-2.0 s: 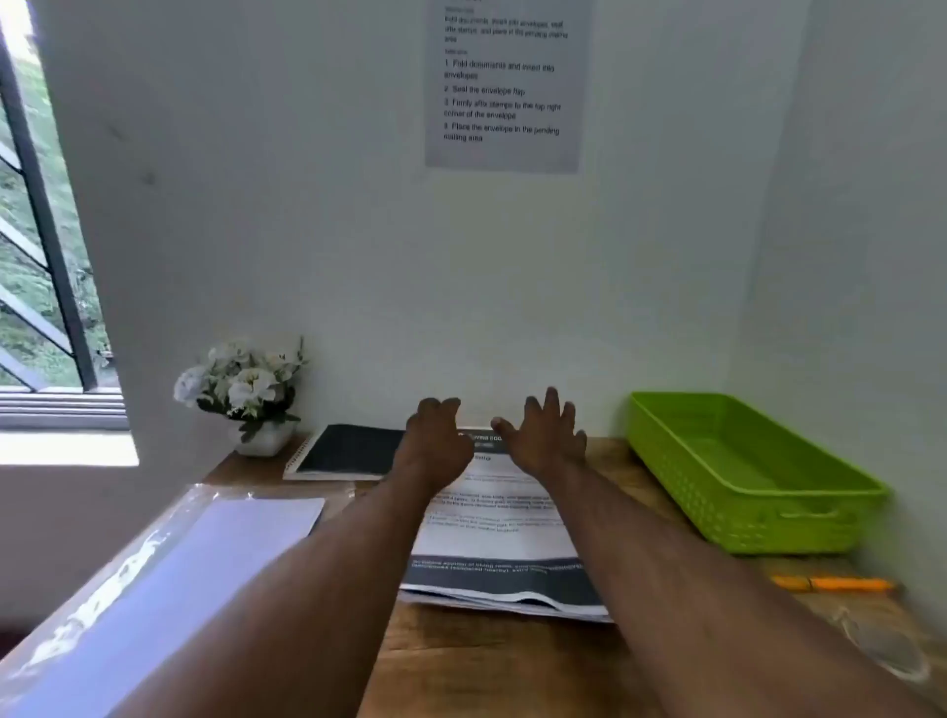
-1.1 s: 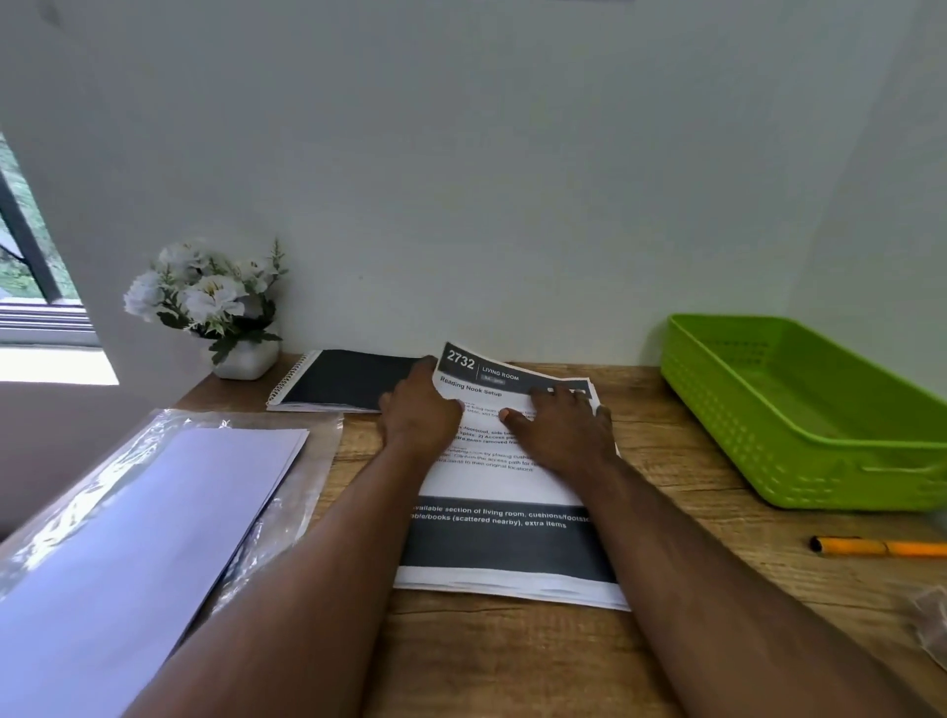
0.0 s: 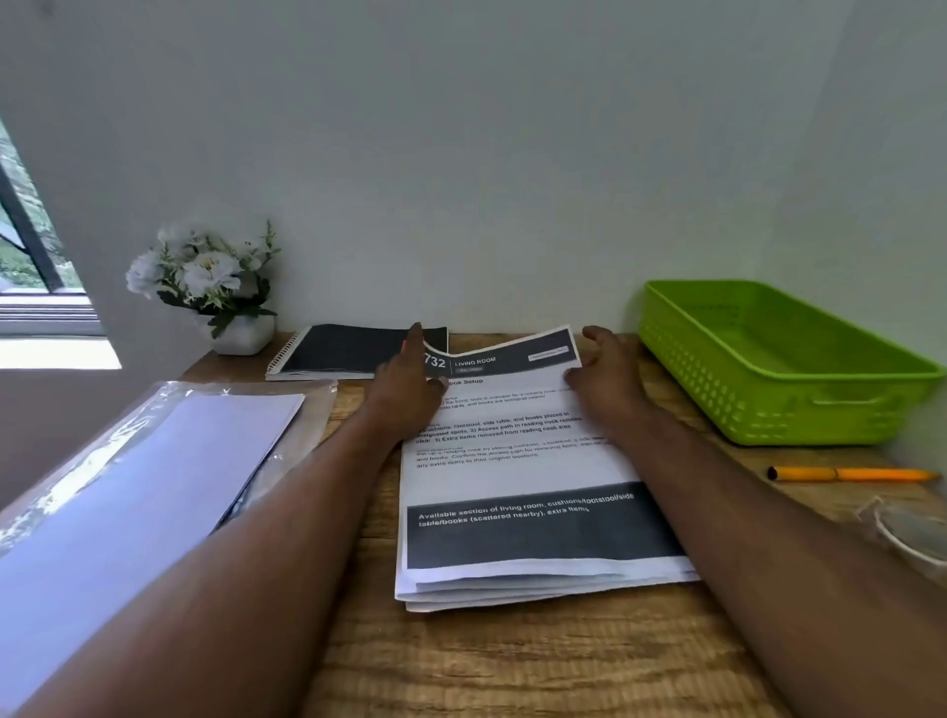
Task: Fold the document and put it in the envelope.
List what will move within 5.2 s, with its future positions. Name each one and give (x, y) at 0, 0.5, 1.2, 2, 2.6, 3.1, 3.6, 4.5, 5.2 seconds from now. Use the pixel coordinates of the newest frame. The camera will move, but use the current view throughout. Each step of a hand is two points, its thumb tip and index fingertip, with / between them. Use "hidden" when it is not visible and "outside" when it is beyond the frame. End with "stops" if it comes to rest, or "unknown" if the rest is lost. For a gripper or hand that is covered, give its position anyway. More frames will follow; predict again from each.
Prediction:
printed black-and-white document sheet: (518, 444) (513, 456) (517, 448) (513, 483) (498, 489) (526, 483) (502, 490) (506, 483) (512, 440)
left hand: (444, 380)/(417, 322) (428, 356)/(430, 329) (443, 347)/(451, 346) (487, 403)/(497, 404) (492, 414)/(492, 420) (486, 404)/(492, 402) (491, 408)/(496, 394) (489, 407)/(474, 386) (472, 388)/(483, 381)
right hand: (572, 375)/(582, 331) (579, 385)/(577, 352) (607, 358)/(588, 337) (531, 409)/(492, 391) (508, 406)/(500, 393) (589, 393)/(588, 378) (534, 412)/(532, 404) (508, 414)/(510, 395) (530, 384)/(519, 376)

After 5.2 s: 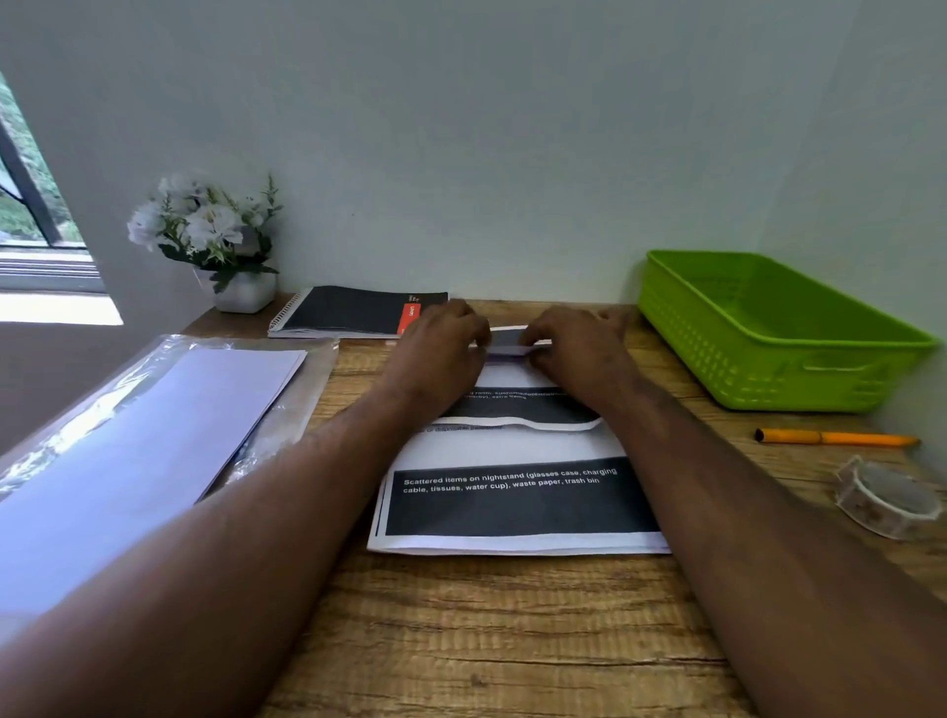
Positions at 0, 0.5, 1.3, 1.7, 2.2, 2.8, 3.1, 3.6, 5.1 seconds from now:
printed black-and-white document sheet: (511, 385) (495, 389) (487, 392) (501, 388) (482, 388) (493, 391) (495, 392) (492, 380) (479, 381)
left hand: (472, 347)/(483, 342) (469, 362)/(475, 347) (471, 361)/(466, 349) (468, 366)/(491, 339) (456, 366)/(467, 347) (492, 371)/(465, 348) (493, 376)/(455, 356) (472, 336)/(462, 314) (474, 373)/(476, 342)
right hand: (529, 346)/(518, 338) (516, 359)/(506, 361) (516, 371)/(519, 347) (548, 341)/(549, 319) (504, 380)/(505, 368) (508, 369)/(507, 385) (501, 377)/(493, 348) (514, 350)/(506, 307) (485, 366)/(485, 360)

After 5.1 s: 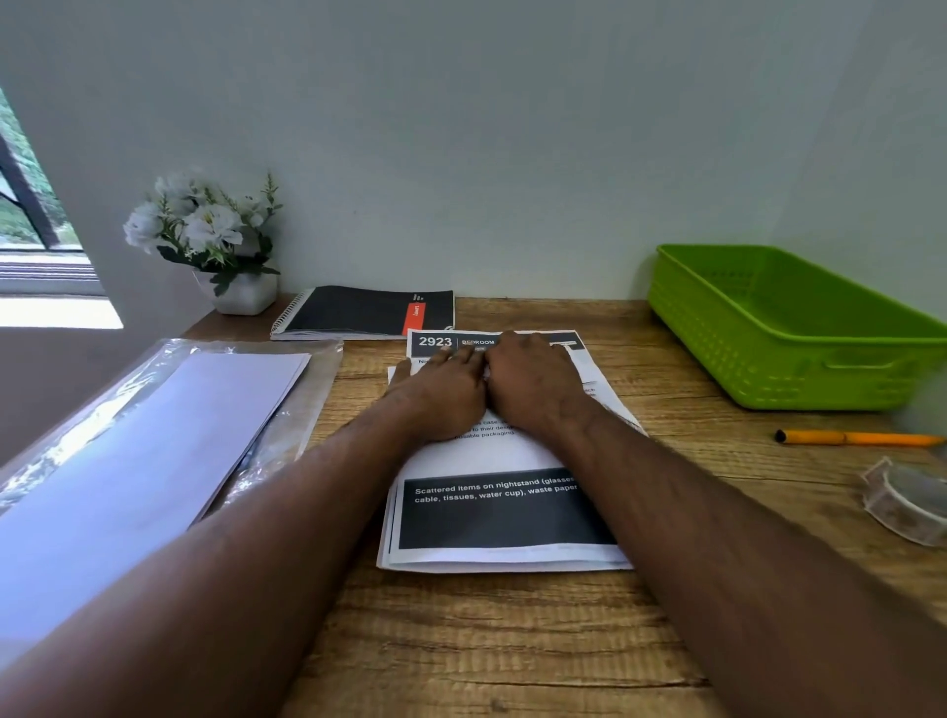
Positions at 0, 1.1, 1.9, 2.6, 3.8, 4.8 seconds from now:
printed black-and-white document sheet: (487, 382) (510, 374) (479, 376) (496, 297) (490, 370) (516, 370)
left hand: (482, 374)/(483, 342) (504, 372)/(510, 338) (428, 371)/(404, 352) (433, 304)/(449, 293) (485, 374)/(473, 343) (484, 374)/(487, 342)
right hand: (494, 368)/(493, 361) (525, 364)/(515, 367) (516, 368)/(513, 360) (559, 301)/(554, 294) (493, 361)/(499, 338) (559, 347)/(550, 347)

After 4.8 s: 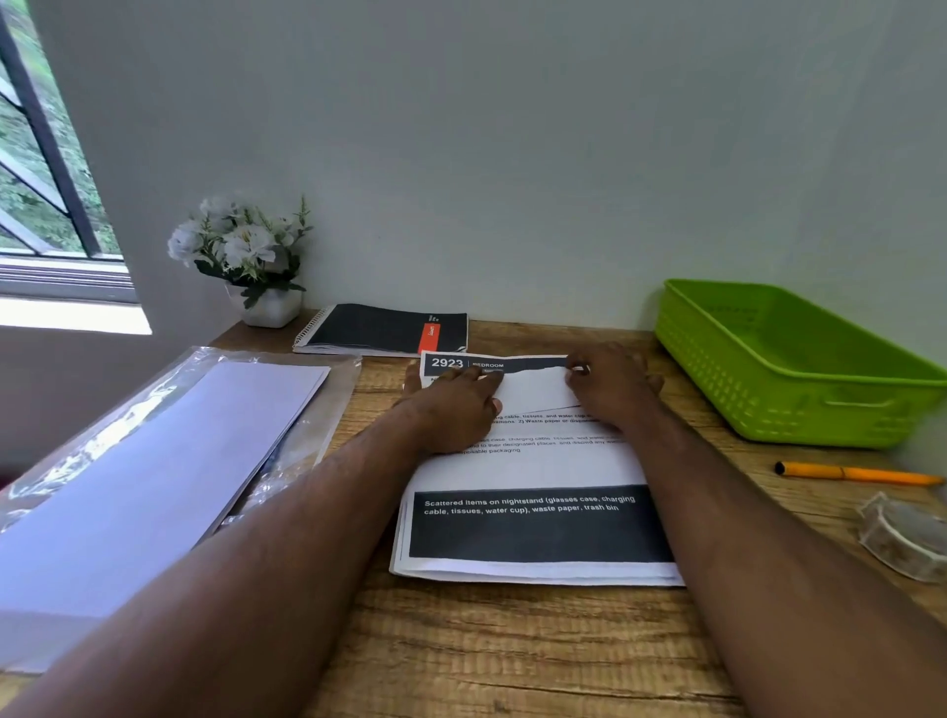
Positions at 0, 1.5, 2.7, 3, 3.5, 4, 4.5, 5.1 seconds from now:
printed black-and-white document sheet: (525, 392) (506, 402) (485, 403) (498, 403) (508, 378) stops
long white envelope: (185, 452) (185, 452) (218, 472) (108, 418) (442, 240) (449, 322) (410, 305) (384, 325)
left hand: (495, 394)/(498, 364) (495, 399)/(505, 369) (306, 418)/(236, 422) (234, 339)/(241, 331) (391, 161)/(401, 196) (421, 310)/(419, 293) (356, 266)/(448, 284) (317, 271)/(393, 288)
right hand: (567, 373)/(559, 372) (516, 379)/(509, 385) (398, 430)/(389, 409) (400, 406)/(390, 380) (490, 323)/(525, 267) (484, 386)/(479, 310) (481, 383)/(468, 331) (423, 389)/(445, 368)

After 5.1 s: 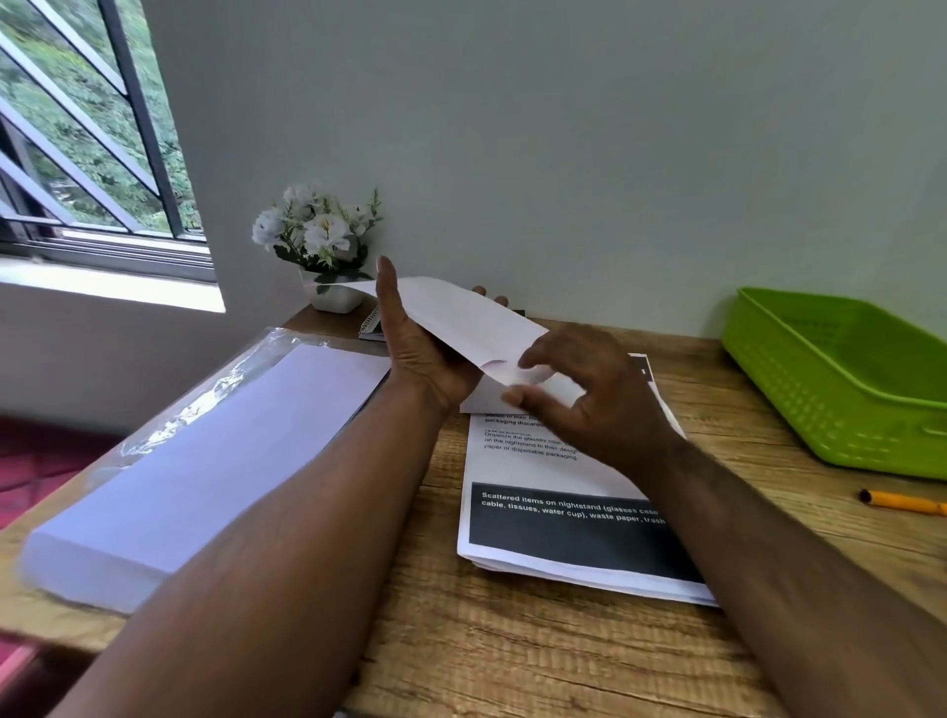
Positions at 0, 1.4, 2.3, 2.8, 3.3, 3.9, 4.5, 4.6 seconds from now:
printed black-and-white document sheet: (506, 400) (506, 400) (506, 400) (506, 400) (506, 400) (506, 400) (567, 394) (567, 397)
long white envelope: (459, 318) (528, 316) (437, 325) (443, 327) (447, 309) (447, 287) (437, 302) (444, 303)
left hand: (400, 263)/(466, 282) (510, 307)/(525, 317) (327, 272)/(410, 269) (342, 254)/(416, 271) (374, 249)/(454, 262) (430, 255)/(486, 275) (404, 263)/(457, 281) (412, 265)/(469, 285)
right hand: (501, 384)/(519, 365) (581, 341)/(552, 317) (521, 394)/(496, 353) (485, 468)/(475, 346) (474, 476)/(465, 373) (476, 441)/(486, 323) (585, 369)/(576, 358) (580, 391)/(577, 368)

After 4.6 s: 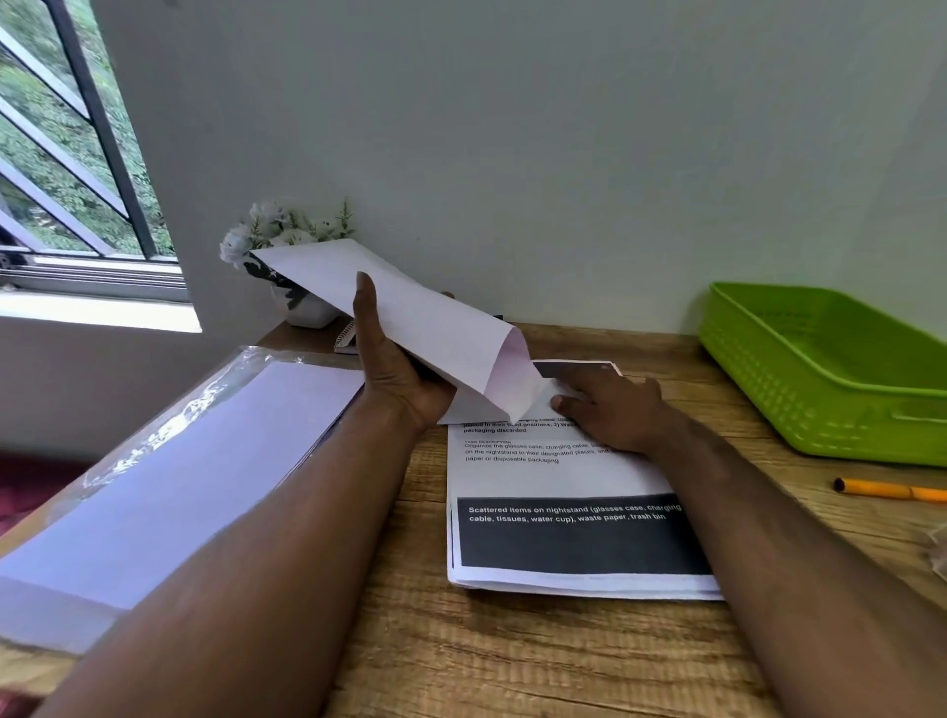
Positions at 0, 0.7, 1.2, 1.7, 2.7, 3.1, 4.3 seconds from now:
printed black-and-white document sheet: (545, 401) (679, 295) (606, 394) (576, 385) (518, 349) (522, 373) hidden
long white envelope: (411, 314) (398, 309) (380, 305) (378, 304) (415, 316) (451, 329) (500, 362)
left hand: (376, 278)/(436, 295) (360, 274)/(423, 286) (345, 270)/(403, 281) (355, 269)/(413, 286) (374, 272)/(443, 281) (401, 277)/(485, 296) (518, 442)/(517, 430)
right hand: (556, 394)/(553, 371) (644, 328)/(619, 325) (612, 392)/(601, 387) (606, 380)/(587, 363) (550, 353)/(539, 324) (523, 373)/(537, 314) (535, 439)/(529, 431)

